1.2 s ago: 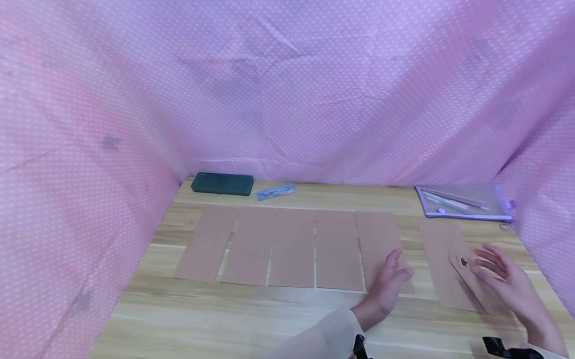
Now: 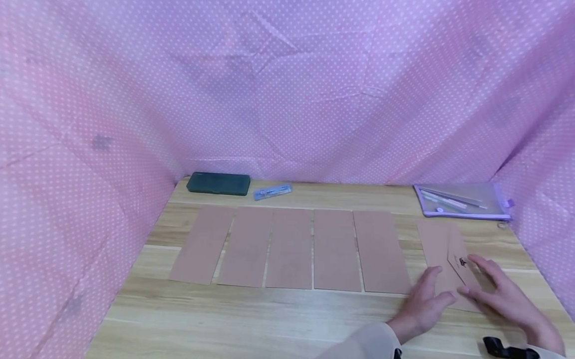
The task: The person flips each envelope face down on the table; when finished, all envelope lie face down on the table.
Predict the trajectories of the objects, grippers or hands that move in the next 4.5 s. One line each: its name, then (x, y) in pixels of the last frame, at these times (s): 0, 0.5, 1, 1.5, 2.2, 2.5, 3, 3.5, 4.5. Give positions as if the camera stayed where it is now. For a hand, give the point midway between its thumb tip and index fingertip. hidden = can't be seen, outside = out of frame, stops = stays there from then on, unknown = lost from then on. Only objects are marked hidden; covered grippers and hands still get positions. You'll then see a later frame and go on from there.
left hand: (453, 283) (454, 282) (436, 273) (426, 269) (433, 263) (435, 261) (437, 261) (446, 267) (457, 288)
right hand: (471, 272) (465, 277) (462, 274) (464, 272) (462, 269) (458, 264) (458, 258) (462, 257) (471, 258)

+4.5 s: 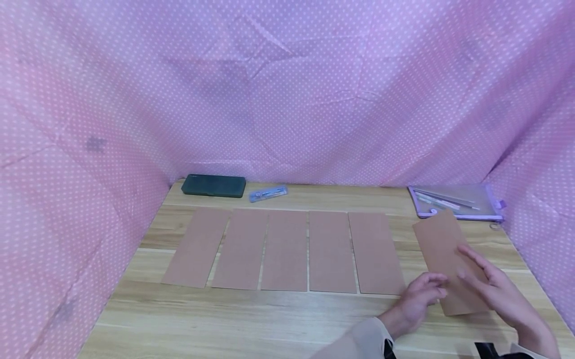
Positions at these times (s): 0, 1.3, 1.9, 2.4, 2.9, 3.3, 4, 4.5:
brown paper envelope: (450, 261) (451, 259) (453, 255) (445, 253) (438, 259) (434, 262) (432, 259) (430, 259)
left hand: (450, 290) (447, 295) (446, 289) (440, 285) (437, 290) (434, 287) (434, 281) (433, 279)
right hand: (464, 260) (470, 262) (474, 263) (479, 271) (472, 278) (469, 283) (461, 281) (458, 278)

